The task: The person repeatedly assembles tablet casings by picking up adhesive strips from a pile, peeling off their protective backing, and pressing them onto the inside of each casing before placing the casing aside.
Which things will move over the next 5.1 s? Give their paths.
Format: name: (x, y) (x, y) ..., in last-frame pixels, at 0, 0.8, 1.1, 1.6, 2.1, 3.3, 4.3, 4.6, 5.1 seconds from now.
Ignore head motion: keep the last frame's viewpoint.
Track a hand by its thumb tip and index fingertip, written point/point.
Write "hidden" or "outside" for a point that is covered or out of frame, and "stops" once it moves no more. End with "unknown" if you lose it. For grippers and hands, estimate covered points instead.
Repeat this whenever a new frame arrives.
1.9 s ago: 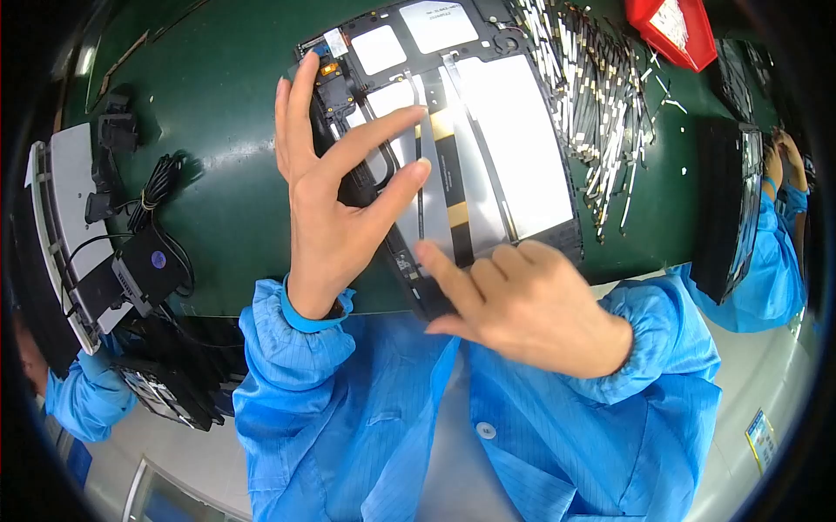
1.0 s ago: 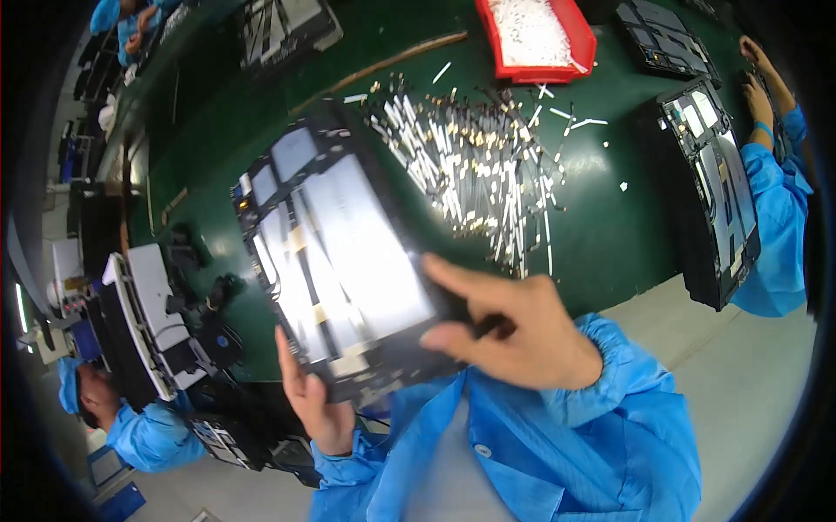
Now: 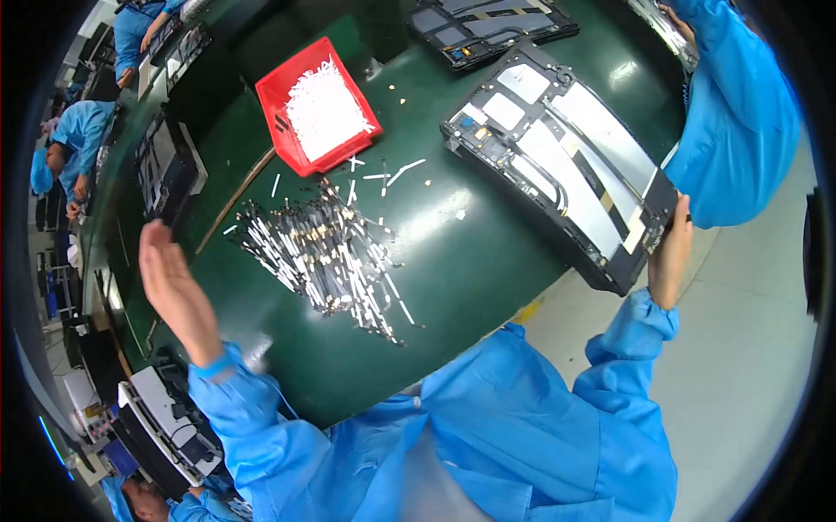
black tablet casing: (571, 159) (589, 190) (463, 292) (273, 371) (283, 356) stops
thin black adhesive flex strip: hidden hidden hidden hidden hidden (274, 430) (270, 403) (266, 393) (270, 386)
flat black pry tool: hidden hidden hidden hidden (360, 305) (282, 465) (292, 436) stops
left hand: (148, 251)/(149, 223) (518, 246)/(474, 198) (336, 375)/(367, 343) (263, 422)/(258, 409) (265, 421)/(260, 398) (285, 475)/(295, 474) (276, 469)/(298, 447) (287, 450)/(289, 442) (291, 434)/(286, 430)
right hand: (690, 199)/(664, 184) (635, 201)/(623, 185) (571, 310)/(557, 272) (284, 350)/(278, 326) (355, 307)/(369, 296) (289, 467)/(276, 457) (294, 434)/(285, 433) (293, 431)/(284, 427) (299, 434)/(283, 428)

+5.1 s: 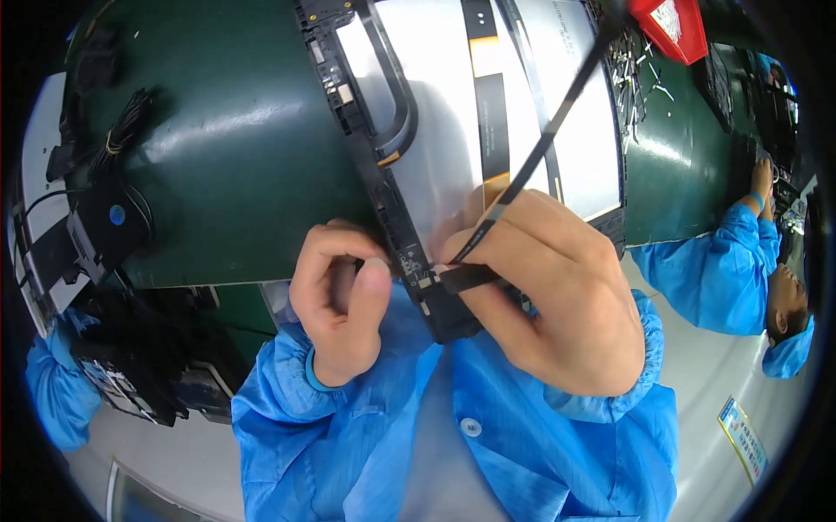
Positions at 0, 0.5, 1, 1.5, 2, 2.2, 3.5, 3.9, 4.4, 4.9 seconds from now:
thin black adhesive flex strip: (542, 144) (423, 100) (437, 197) (450, 318) (458, 421) (368, 387) (350, 199) (437, 123) (440, 162) (443, 158)
flat black pry tool: (468, 277) (456, 292) (444, 337) (570, 388) (790, 150) (770, 161) (526, 262) hidden hidden hidden
white backing strip: hidden hidden hidden (464, 347) (741, 90) (694, 29) hidden hidden hidden hidden
left hand: (391, 271)/(373, 257) (402, 289)/(376, 279) (390, 298)/(376, 277) (438, 334)/(425, 314) (455, 302)/(469, 305) (449, 290)/(430, 261) (422, 211)/(419, 182) (435, 177)/(436, 154) (441, 145)/(444, 136) (440, 143)/(455, 104)
right hand: (481, 278)/(465, 252) (481, 297)/(463, 264) (446, 337)/(439, 306) (500, 359)/(500, 325) (756, 99)/(747, 75) (706, 47)/(706, 35) (498, 292)/(482, 254) (491, 296)/(475, 258) stops

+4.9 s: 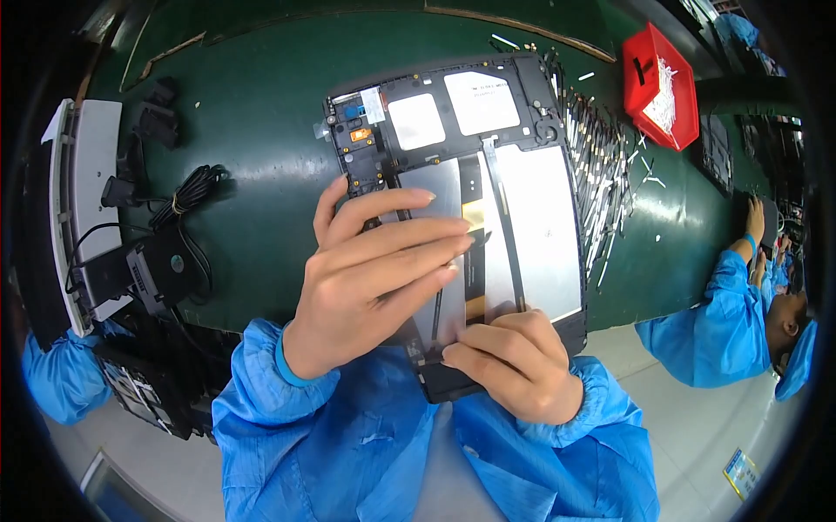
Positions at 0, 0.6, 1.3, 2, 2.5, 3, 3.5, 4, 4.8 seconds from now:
black tablet casing: (464, 219) (464, 219) (464, 219) (402, 190) outside outside hidden hidden hidden
thin black adhesive flex strip: (443, 281) (444, 235) (444, 247) (441, 192) hidden hidden hidden hidden hidden
thin black adhesive flex strip: hidden hidden hidden hidden hidden hidden hidden (606, 226) (504, 368)
flat black pry tool: hidden (509, 349) (568, 346) (630, 339) (665, 307) (630, 274) (592, 241) (621, 242) (528, 432)
left hand: (440, 272)/(452, 247) (432, 401)/(438, 286) (426, 233)/(412, 132) (379, 423)/(265, 273) outside unknown
right hand: (470, 369)/(458, 348) (467, 374)/(459, 358) (434, 421)/(440, 345) (583, 364)/(609, 239) (646, 290)/(649, 264) unknown

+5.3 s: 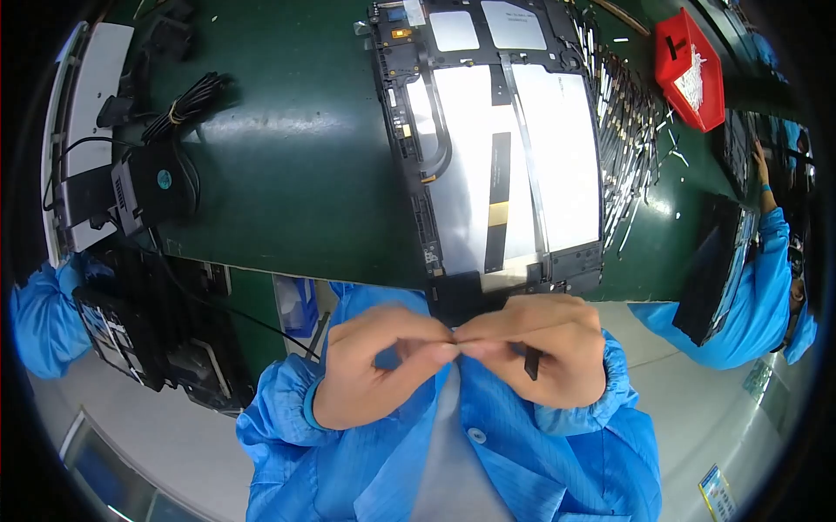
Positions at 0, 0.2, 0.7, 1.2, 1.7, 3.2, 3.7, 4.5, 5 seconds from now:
thin black adhesive flex strip: (549, 329) (618, 223) (534, 189) (512, 175) (495, 179) (428, 295) (458, 367) (413, 227) (412, 224)
flat black pry tool: (532, 361) (569, 302) (501, 272) (483, 258) (478, 267) (497, 337) (566, 381) (532, 309) (516, 277)
white backing strip: hidden hidden hidden hidden hidden (435, 295) (476, 346) hidden hidden
left hand: (447, 354)/(447, 339) (420, 339)/(422, 280) (367, 305)/(410, 293) (428, 267)/(415, 243) (409, 258)/(404, 242) (416, 303)/(414, 288) (453, 311)/(461, 290) (449, 220)/(447, 201) (450, 212)/(450, 194)
right hand: (464, 349)/(468, 336) (496, 279)/(511, 270) (478, 267)/(491, 257) (469, 256)/(483, 246) (472, 272)/(474, 253) (442, 312)/(458, 295) (534, 330)/(540, 319) (502, 287)/(493, 262) (487, 287)/(473, 254)

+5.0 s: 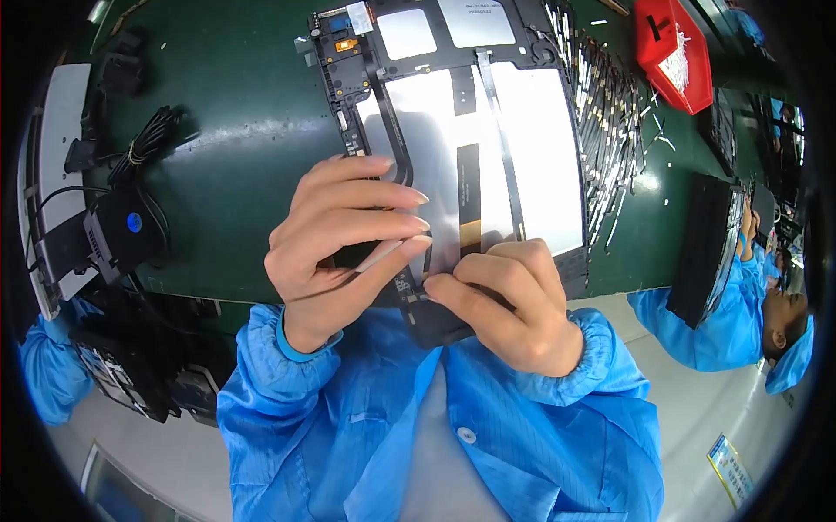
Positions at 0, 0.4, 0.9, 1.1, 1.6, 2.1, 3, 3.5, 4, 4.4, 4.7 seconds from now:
black tablet casing: (460, 159) (460, 159) (460, 159) (460, 159) (460, 159) (460, 159) (445, 159) outside outside outside hidden
thin black adhesive flex strip: (379, 254) (434, 205) (435, 196) (438, 196) (436, 161) (437, 162) (422, 182) hidden hidden hidden hidden
thin black adhesive flex strip: hidden hidden hidden hidden hidden hidden hidden hidden hidden (622, 162) (639, 168)
flat black pry tool: (494, 298) (494, 300) hidden hidden hidden hidden (603, 252) (633, 245) (657, 240) (621, 193) (660, 209)
left hand: (418, 237)/(413, 222) (429, 215)/(430, 198) (424, 198)/(427, 187) (424, 200)/(431, 186) (424, 254)/(426, 190) (438, 177)/(432, 121) (427, 312)/(362, 226) outside unknown
right hand: (465, 308)/(446, 279) (462, 313)/(445, 283) (457, 316)/(442, 286) (455, 314)/(440, 288) (457, 308)/(447, 290) (475, 349)/(474, 282) (551, 263)/(582, 177) (759, 303)/(752, 321) (651, 218)/(657, 230) (619, 194)/(623, 201) (645, 194)/(639, 194)

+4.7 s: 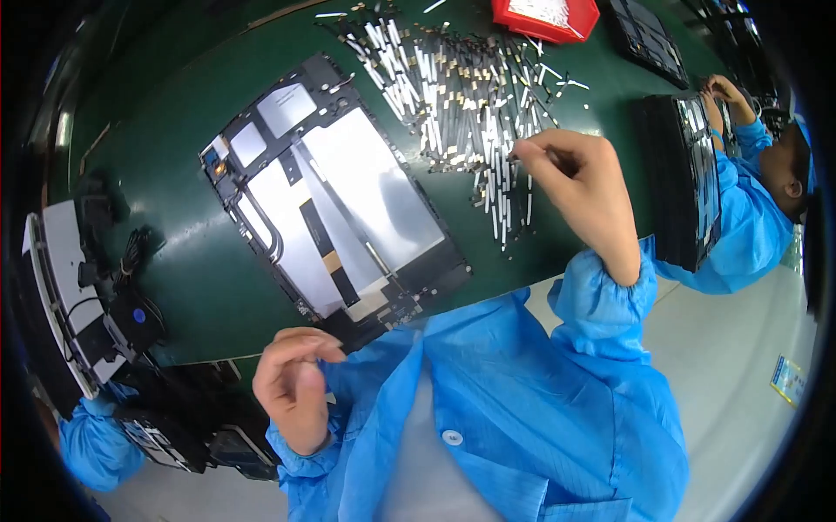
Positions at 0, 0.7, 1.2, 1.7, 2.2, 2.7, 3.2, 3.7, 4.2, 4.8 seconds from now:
thin black adhesive flex strip: (516, 130) (376, 353) (374, 209) (336, 241) (318, 228) (288, 242) (282, 251) (311, 343) (327, 347) (278, 331)
flat black pry tool: (562, 162) (411, 375) (368, 304) (332, 321) (330, 304) (322, 310) (322, 310) (332, 315) (364, 334) hidden
white backing strip: hidden hidden hidden hidden hidden hidden hidden (311, 345) (324, 350) outside
left hand: (310, 368)/(312, 337) (360, 396)/(359, 379) (281, 380)/(314, 319) (295, 377)/(320, 362) (309, 314)/(275, 284) (291, 312)/(270, 282) (312, 317)/(283, 285) (306, 351)/(304, 333) (323, 354)/(315, 335) (307, 323)/(274, 308)
right hand: (532, 155)/(532, 157) (356, 376)/(346, 361) (342, 301)/(342, 293) (335, 322)/(327, 313) (333, 313)/(328, 298) (336, 313)/(320, 296) (336, 310)/(321, 295) (323, 315)/(321, 299) (348, 332)/(308, 317) outside

